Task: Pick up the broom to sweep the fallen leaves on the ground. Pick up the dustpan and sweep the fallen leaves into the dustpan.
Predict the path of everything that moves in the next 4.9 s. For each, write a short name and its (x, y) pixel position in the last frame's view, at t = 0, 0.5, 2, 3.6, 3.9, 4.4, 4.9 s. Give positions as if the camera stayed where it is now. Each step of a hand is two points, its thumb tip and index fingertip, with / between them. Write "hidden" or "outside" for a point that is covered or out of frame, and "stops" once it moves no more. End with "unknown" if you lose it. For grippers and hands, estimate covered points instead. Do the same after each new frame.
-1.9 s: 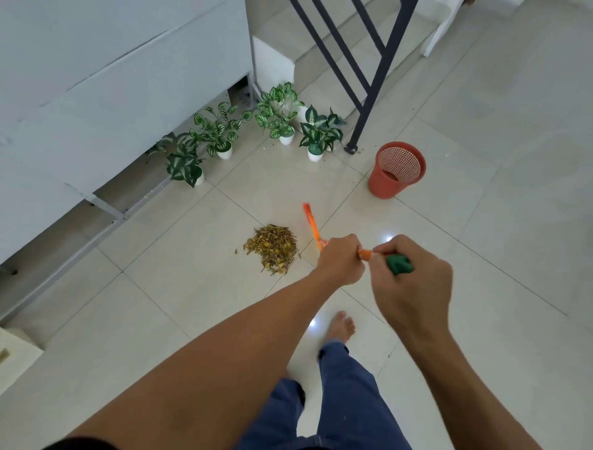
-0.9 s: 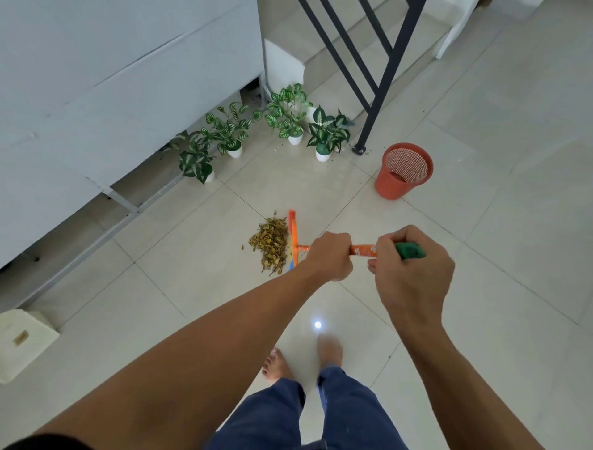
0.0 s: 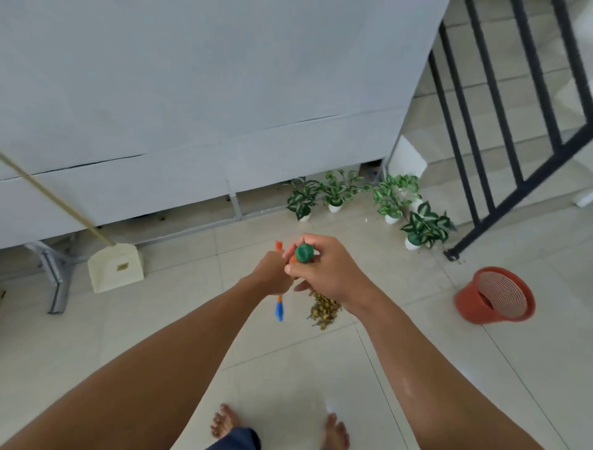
orange broom with multicolored bristles: (291, 263) (168, 256) (64, 210) (82, 207) (125, 225) (194, 273) (257, 327)
cream long-handled dustpan: (115, 257) (115, 257) (103, 251) (110, 261) (135, 266) (172, 268) (212, 295)
left hand: (288, 274)/(288, 278) (175, 266)/(170, 274) outside outside (24, 222)/(23, 221) (82, 257)/(82, 253) (142, 310)/(143, 307)
right hand: (290, 269)/(287, 265) (144, 223)/(155, 241) (68, 208)/(61, 201) (85, 210)/(83, 211) (133, 231)/(130, 231) (204, 280)/(200, 281) (275, 341)/(271, 341)

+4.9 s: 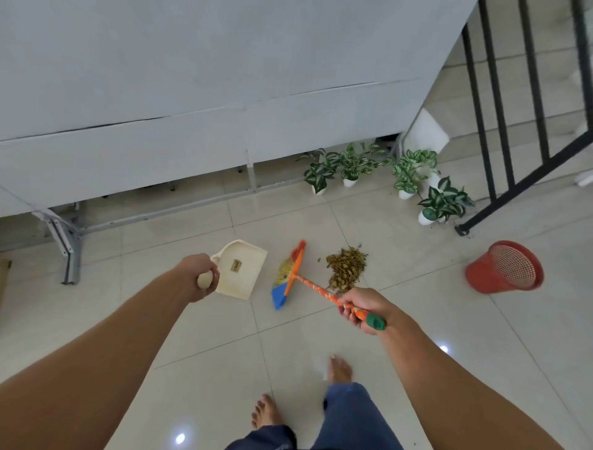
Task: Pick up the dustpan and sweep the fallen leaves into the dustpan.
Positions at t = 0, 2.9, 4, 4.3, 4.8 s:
orange broom with multicolored bristles: (321, 290) (475, 252) (473, 270) (483, 255) (470, 286)
pile of dry leaves: (347, 267) (347, 267) (347, 267) (347, 267) (428, 276)
right hand: (340, 303)/(336, 304) (490, 257)/(485, 257) (504, 293)/(497, 295) (497, 274)/(497, 275) (505, 309)/(502, 311)

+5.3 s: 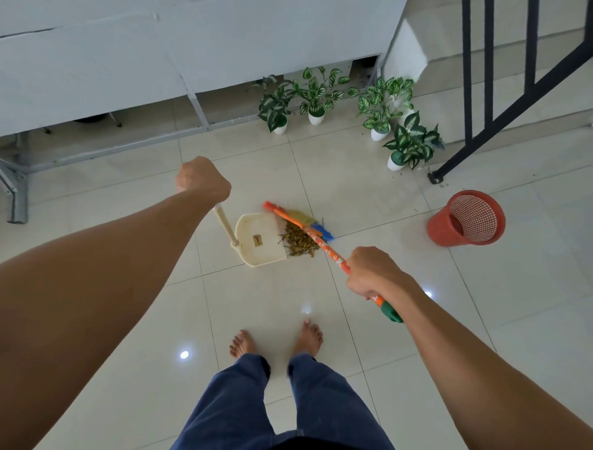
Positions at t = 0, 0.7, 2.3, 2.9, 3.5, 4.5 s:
orange broom with multicolored bristles: (330, 252) (319, 282) (279, 273) (305, 224) (307, 264) (276, 289)
cream long-handled dustpan: hidden (237, 247) hidden hidden (227, 246) (216, 262)
pile of dry leaves: (299, 238) (274, 251) hidden hidden (235, 246) (224, 263)
right hand: (363, 278)/(360, 275) (328, 309)/(325, 313) (297, 308)/(294, 298) (319, 251)/(318, 248) (326, 304)/(322, 298) (286, 331)/(281, 333)

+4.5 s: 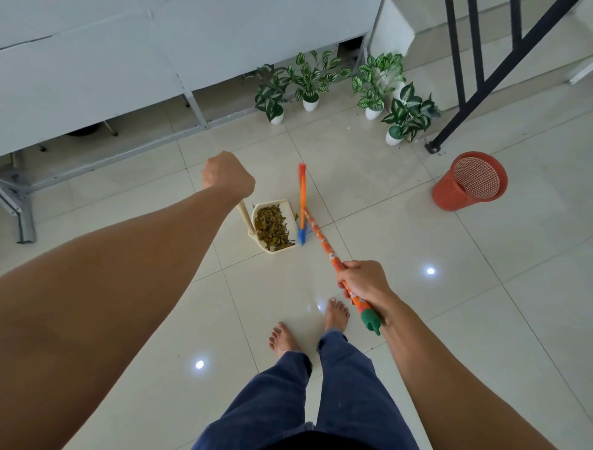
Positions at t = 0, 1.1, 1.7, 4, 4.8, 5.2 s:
orange broom with multicolored bristles: (326, 245) (324, 220) (312, 179) (317, 285) (324, 280) (341, 281)
cream long-handled dustpan: (265, 227) (266, 218) hidden hidden (254, 279) (264, 308)
pile of dry leaves: (272, 227) (272, 218) hidden hidden (258, 277) (267, 309)
right hand: (342, 281)/(338, 284) (350, 248)/(340, 245) (332, 207)/(333, 206) (371, 330)/(352, 309) (357, 317)/(343, 307) (363, 323)/(356, 321)

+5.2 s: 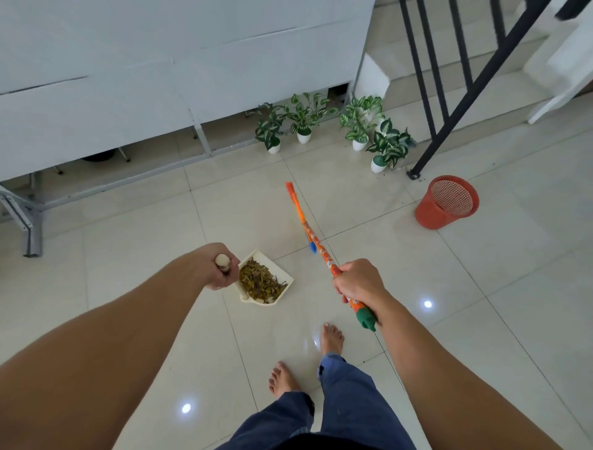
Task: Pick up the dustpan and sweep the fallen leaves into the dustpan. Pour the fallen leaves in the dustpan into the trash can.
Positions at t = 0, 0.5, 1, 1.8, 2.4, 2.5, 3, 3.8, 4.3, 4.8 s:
orange broom with multicolored bristles: (322, 251) (404, 232) (572, 219) outside outside outside outside outside outside outside
cream long-handled dustpan: (258, 280) (321, 232) (460, 197) (592, 135) outside outside outside outside outside outside
pile of dry leaves: (260, 281) (327, 233) (467, 198) outside outside outside outside outside outside hidden
left hand: (233, 258)/(228, 256) (295, 232)/(292, 229) (428, 197)/(424, 195) (545, 153)/(548, 151) (581, 195)/(588, 191) (586, 198)/outside outside outside outside outside
right hand: (342, 286)/(335, 286) (421, 268)/(413, 269) (588, 250)/(578, 249) outside outside outside outside outside outside outside

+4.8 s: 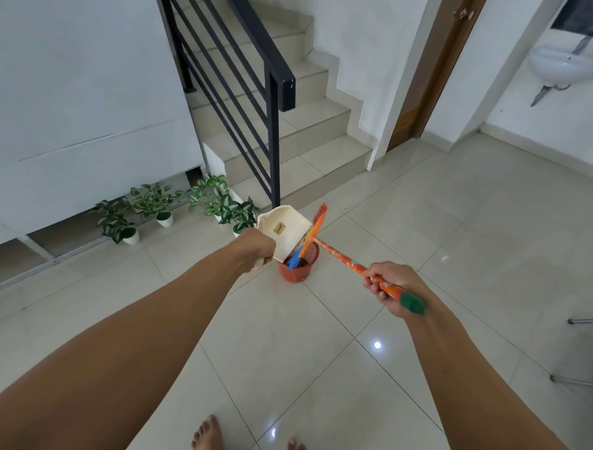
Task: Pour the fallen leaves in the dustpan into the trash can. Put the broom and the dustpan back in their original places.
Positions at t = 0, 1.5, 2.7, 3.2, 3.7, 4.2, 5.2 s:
orange broom with multicolored bristles: (343, 259) outside outside outside outside outside outside
cream long-handled dustpan: (279, 231) outside outside outside outside outside outside
left hand: (262, 259)/(266, 256) outside outside outside outside outside outside
right hand: (366, 277)/(362, 276) outside outside outside outside outside outside

